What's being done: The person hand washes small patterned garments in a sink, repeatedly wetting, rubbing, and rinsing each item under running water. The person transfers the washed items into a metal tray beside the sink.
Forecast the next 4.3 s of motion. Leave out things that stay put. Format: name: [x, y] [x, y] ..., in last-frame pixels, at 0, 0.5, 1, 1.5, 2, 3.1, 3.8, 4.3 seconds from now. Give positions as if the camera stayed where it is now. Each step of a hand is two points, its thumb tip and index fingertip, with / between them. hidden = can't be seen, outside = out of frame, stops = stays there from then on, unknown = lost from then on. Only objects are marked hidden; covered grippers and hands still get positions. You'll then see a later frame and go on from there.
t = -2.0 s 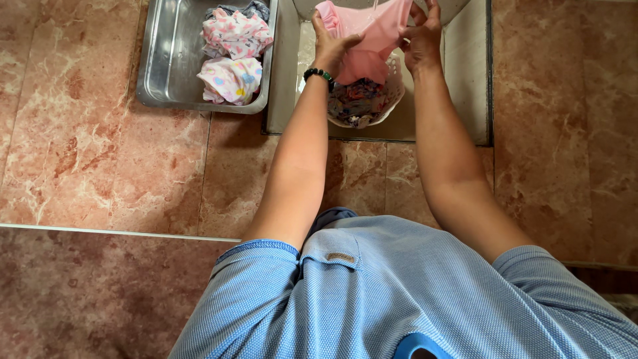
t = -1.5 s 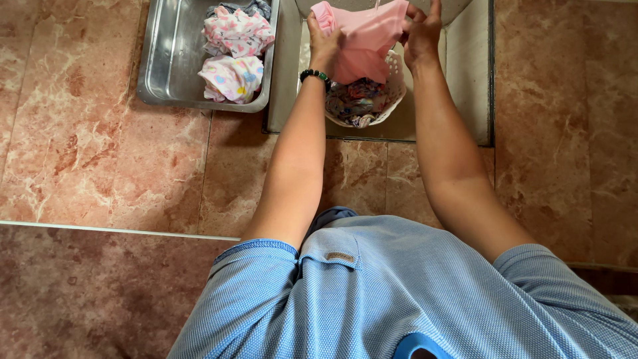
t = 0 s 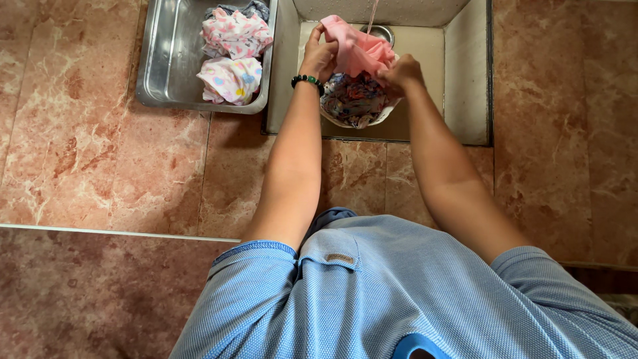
small pink garment: [359, 49] [371, 40] [374, 36] [377, 34] [374, 31] [370, 42] [371, 35] [382, 43]
left hand: [339, 45]/[329, 23] [314, 18]/[334, 21] [346, 32]/[333, 10] [352, 33]/[317, 9] [339, 27]/[334, 6] [334, 36]/[332, 27] [340, 33]/[348, 5] [367, 19]/outside
right hand: [379, 71]/[388, 74] [423, 5]/[423, 19] [425, 7]/[427, 10] [418, 22]/[428, 4] [424, 16]/[433, 2] [419, 23]/[420, 11] [415, 22]/[418, 8] [424, 14]/[427, 10]

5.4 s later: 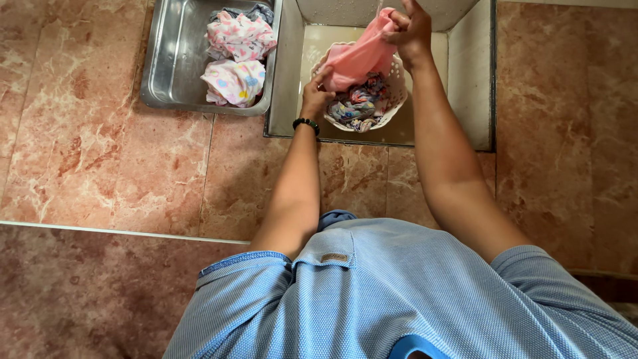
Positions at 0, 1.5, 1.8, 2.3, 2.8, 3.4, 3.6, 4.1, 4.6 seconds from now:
small pink garment: [362, 56] [363, 53] [361, 53] [352, 67] [357, 67] [357, 58] [359, 59] [355, 66] [359, 46]
left hand: [331, 97]/[330, 68] [334, 55]/[324, 31] [324, 46]/[320, 28] [334, 67]/[305, 71] [339, 63]/[324, 43] [327, 55]/[332, 27] [327, 59]/[331, 32] [327, 67]/[335, 36] [325, 44]/[328, 12]
right hand: [383, 35]/outside [406, 22]/[404, 24] [400, 19]/[398, 23] [380, 52]/[381, 53] [386, 56]/[392, 58] [408, 32]/[420, 34] [410, 33]/[423, 33] [395, 50]/[401, 40] [411, 20]/[418, 8]

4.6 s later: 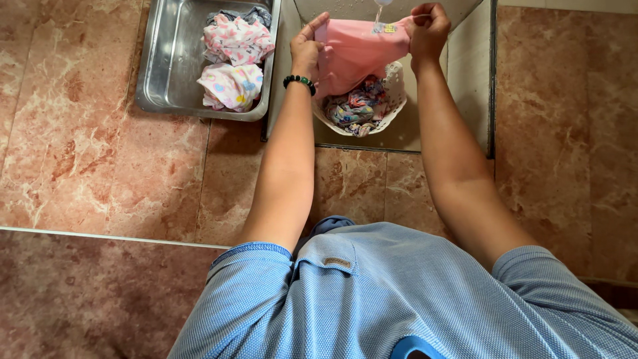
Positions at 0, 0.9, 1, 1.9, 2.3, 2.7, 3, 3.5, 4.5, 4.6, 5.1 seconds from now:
small pink garment: [357, 50] [364, 56] [365, 56] [361, 52] [356, 66] [362, 67] [366, 55] [366, 64] [362, 56] [362, 56] [371, 60]
left hand: [323, 47]/[326, 16] [364, 36]/[364, 5] [361, 37]/[364, 6] [335, 45]/[325, 36] [362, 39]/[358, 42] [362, 44]/[364, 49] [346, 43]/[351, 44] [357, 35]/[354, 39] [363, 38]/[364, 31] [352, 50]/[352, 36] [343, 71]/[359, 56]
right hand: [407, 24]/[415, 13] [380, 35]/[379, 32] [380, 34]/[380, 36] [404, 38]/[409, 3] [372, 45]/[379, 21] [368, 49]/[371, 50] [400, 46]/[392, 44] [374, 48]/[379, 51] [392, 33]/[389, 39] [407, 25]/[403, 31] [407, 10]/[401, 15]

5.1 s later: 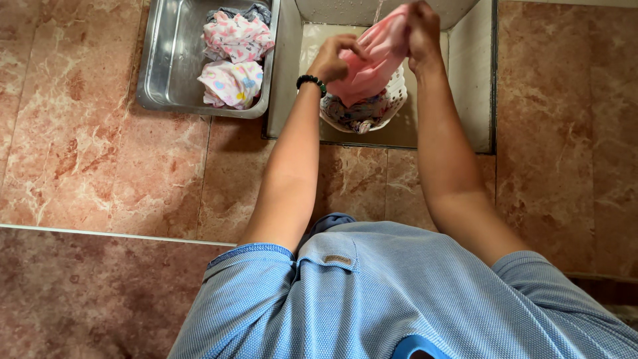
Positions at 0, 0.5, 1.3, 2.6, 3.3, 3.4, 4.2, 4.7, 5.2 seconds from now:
small pink garment: [373, 58] [363, 58] [358, 52] [357, 39] [363, 40] [361, 42] [373, 52] [360, 49] [371, 44]
left hand: [344, 68]/[360, 53] [349, 21]/[342, 22] [349, 15]/[356, 23] [349, 31]/[338, 17] [347, 33]/[352, 6] [348, 28]/[348, 10] [340, 26]/[341, 8] [347, 2]/[344, 16] [337, 18]/[333, 21]
right hand: [409, 7]/[404, 11] [386, 46]/[390, 36] [370, 36]/[371, 52] [386, 24]/[386, 26] [397, 23]/[396, 19] [391, 35]/[389, 27] [387, 8]/[385, 17] [373, 59]/[376, 54] [407, 19]/[417, 9]

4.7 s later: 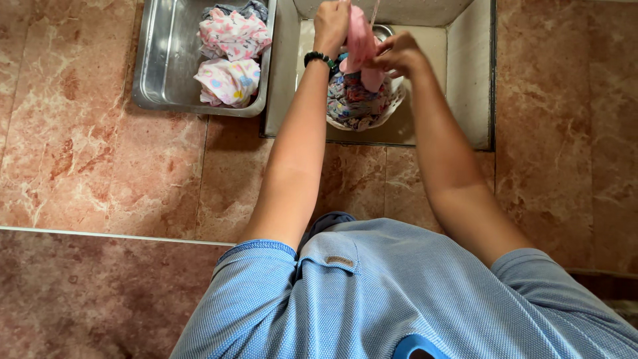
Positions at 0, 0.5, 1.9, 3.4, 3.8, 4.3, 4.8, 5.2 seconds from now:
small pink garment: [361, 46] [372, 41] [351, 53] [357, 61] [357, 71] [377, 52] [380, 50] [369, 57]
left hand: outside/[345, 13] [338, 15]/[333, 17] [358, 96]/[359, 70] [339, 33]/[328, 33] [338, 57]/[331, 59] [351, 23]/[351, 30] [346, 23]/[348, 28] [339, 44]/[335, 43]
right hand: [374, 57]/[377, 51] [409, 16]/[419, 6] [362, 69]/[361, 49] [383, 53]/[389, 47] [385, 59]/[389, 56] [429, 21]/[425, 30] [434, 18]/[429, 28] [406, 22]/[403, 24]

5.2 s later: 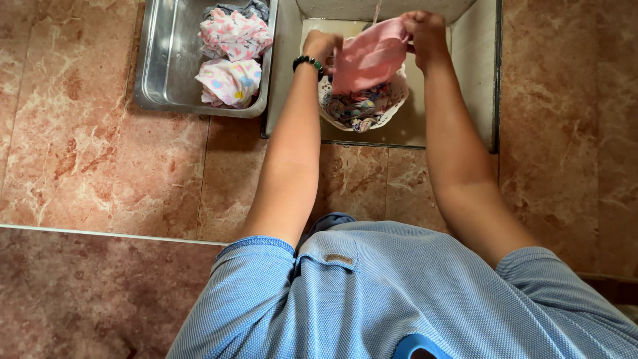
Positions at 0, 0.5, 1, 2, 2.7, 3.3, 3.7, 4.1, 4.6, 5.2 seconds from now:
left hand: [339, 43]/[335, 42] [370, 10]/[362, 18] outside/[349, 6] [344, 7]/[348, 13] [330, 44]/[332, 42] [349, 31]/[343, 18] [335, 47]/[349, 36] [364, 69]/[365, 52] [356, 31]/[364, 27] [364, 59]/[362, 45]
right hand: [406, 19]/[402, 21] [391, 16]/[396, 17] [402, 39]/[396, 37] [383, 39]/[402, 49] [410, 30]/[403, 30] [411, 18]/[410, 22] [394, 18]/[404, 10] [376, 16]/[383, 12] [373, 55]/[371, 49] [380, 31]/[377, 25]

